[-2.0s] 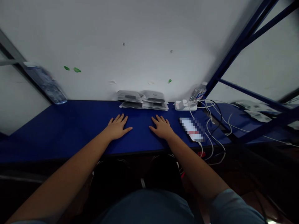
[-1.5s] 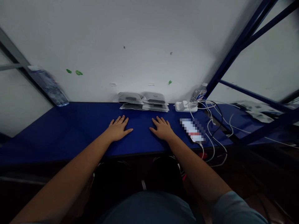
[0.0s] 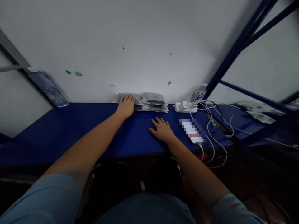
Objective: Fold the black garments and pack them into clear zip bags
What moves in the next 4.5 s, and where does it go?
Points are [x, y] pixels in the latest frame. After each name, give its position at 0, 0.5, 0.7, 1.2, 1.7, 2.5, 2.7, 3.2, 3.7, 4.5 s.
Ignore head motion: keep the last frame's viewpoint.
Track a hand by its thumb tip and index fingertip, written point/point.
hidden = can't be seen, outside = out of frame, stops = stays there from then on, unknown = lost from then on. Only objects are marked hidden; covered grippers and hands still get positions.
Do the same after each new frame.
frosted zip bag with white label: [129, 98] [125, 101] [126, 110] [134, 118] [134, 119] [135, 119] [136, 118] [140, 117] [142, 116] [144, 115]
left hand: [133, 107]/[134, 97] [127, 105]/[131, 97] [128, 116]/[132, 107] [136, 124]/[140, 115] [147, 127]/[150, 121] [142, 125]/[147, 121] [140, 123]/[144, 119] [137, 122]/[141, 119] [133, 122]/[137, 120] [130, 120]/[134, 118]

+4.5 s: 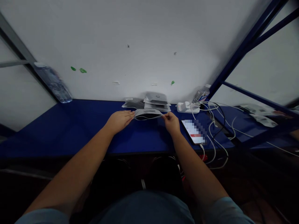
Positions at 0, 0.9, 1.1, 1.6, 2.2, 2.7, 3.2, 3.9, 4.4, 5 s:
frosted zip bag with white label: [146, 114] [143, 114] [141, 115] [141, 116] [141, 119] [134, 125] [132, 131] [139, 130] stops
left hand: [133, 118]/[137, 116] [135, 116]/[137, 114] [138, 119]/[140, 118] [143, 121]/[143, 119] [135, 116]/[138, 110] [131, 116]/[136, 113] [130, 121]/[133, 116] [133, 125]/[134, 117] [129, 133]/[132, 124] [131, 136]/[131, 125]
right hand: [162, 116]/[163, 118] [155, 123]/[155, 118] [156, 121]/[157, 117] [149, 122]/[150, 123] [146, 127]/[140, 119] [142, 128]/[133, 124] [142, 131]/[131, 129] [151, 130]/[141, 126] [152, 133]/[137, 129] [161, 132]/[146, 127]

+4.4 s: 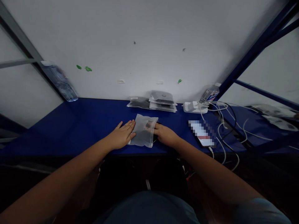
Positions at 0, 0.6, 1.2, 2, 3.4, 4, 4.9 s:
frosted zip bag with white label: [143, 131] [144, 131] [143, 130] [144, 129] [139, 125] [141, 124] [138, 131]
black garment: hidden [156, 132] [154, 132] [156, 131] [148, 134] [146, 135] [153, 132]
left hand: [135, 133]/[137, 123] [136, 136]/[137, 124] [141, 145]/[139, 124] [142, 143]/[141, 126] [143, 140]/[145, 139] [144, 143]/[140, 143] [138, 129]/[140, 121]
right hand: [158, 133]/[143, 129] [168, 132]/[152, 128] [159, 136]/[146, 132] [166, 129]/[156, 127] [151, 138]/[146, 132] [146, 135]/[147, 134] [166, 135]/[153, 133]

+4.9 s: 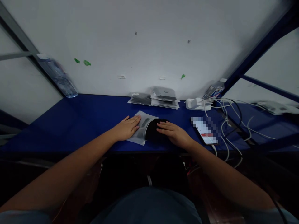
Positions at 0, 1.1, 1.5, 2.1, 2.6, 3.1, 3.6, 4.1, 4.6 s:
frosted zip bag with white label: [140, 128] [115, 120] [108, 119] stops
black garment: [155, 129] [143, 121] [138, 120] [140, 121] [142, 122] [155, 122] [152, 123] [146, 122] [152, 121]
left hand: [139, 126]/[142, 117] [125, 125]/[120, 115] [127, 117]/[128, 108] [132, 120]/[132, 110] [132, 127]/[142, 119] [131, 127]/[140, 116] [129, 124]/[136, 116] [133, 123]/[134, 115] [136, 120]/[135, 112]
right hand: [169, 132]/[156, 130] [148, 126]/[147, 116] [138, 135]/[140, 115] [149, 119]/[144, 115] [139, 129]/[142, 115] [175, 124]/[183, 113] [169, 133]/[169, 122] [156, 128]/[159, 119] [184, 119]/[184, 109]

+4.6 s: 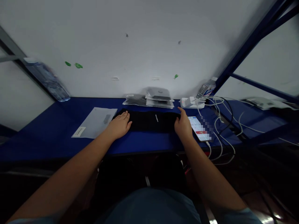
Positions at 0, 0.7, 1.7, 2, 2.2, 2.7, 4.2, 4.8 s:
black garment: [148, 122] [147, 120] [146, 119] [145, 118] [147, 123] [146, 130] [149, 127] [149, 127]
left hand: [131, 122]/[130, 114] [134, 121]/[132, 113] [128, 113]/[128, 114] [126, 114]/[129, 113] [124, 133]/[129, 133] [135, 117]/[136, 115] [141, 126]/[138, 116] [148, 112]/[147, 101]
right hand: [178, 118]/[178, 108] [162, 120]/[163, 114] [158, 114]/[156, 113] [164, 115]/[160, 113] [167, 133]/[162, 131] [157, 125]/[157, 116] stops

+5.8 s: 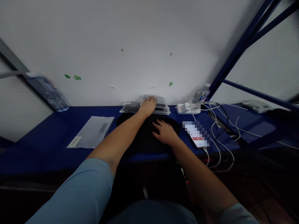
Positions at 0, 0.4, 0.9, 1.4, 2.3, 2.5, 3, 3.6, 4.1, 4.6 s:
frosted zip bag with dark garment inside: [152, 101] [145, 113] [139, 120] [139, 120] [136, 121] [136, 121] [137, 121] [138, 120] [139, 119] [140, 119]
left hand: [153, 104]/[155, 99] [142, 118]/[145, 109] [135, 126]/[139, 115] [134, 126]/[138, 116] [153, 127]/[155, 118] [153, 125]/[155, 118] [147, 126]/[151, 119] [136, 126]/[141, 120] [137, 126]/[138, 119] [136, 124]/[140, 121]

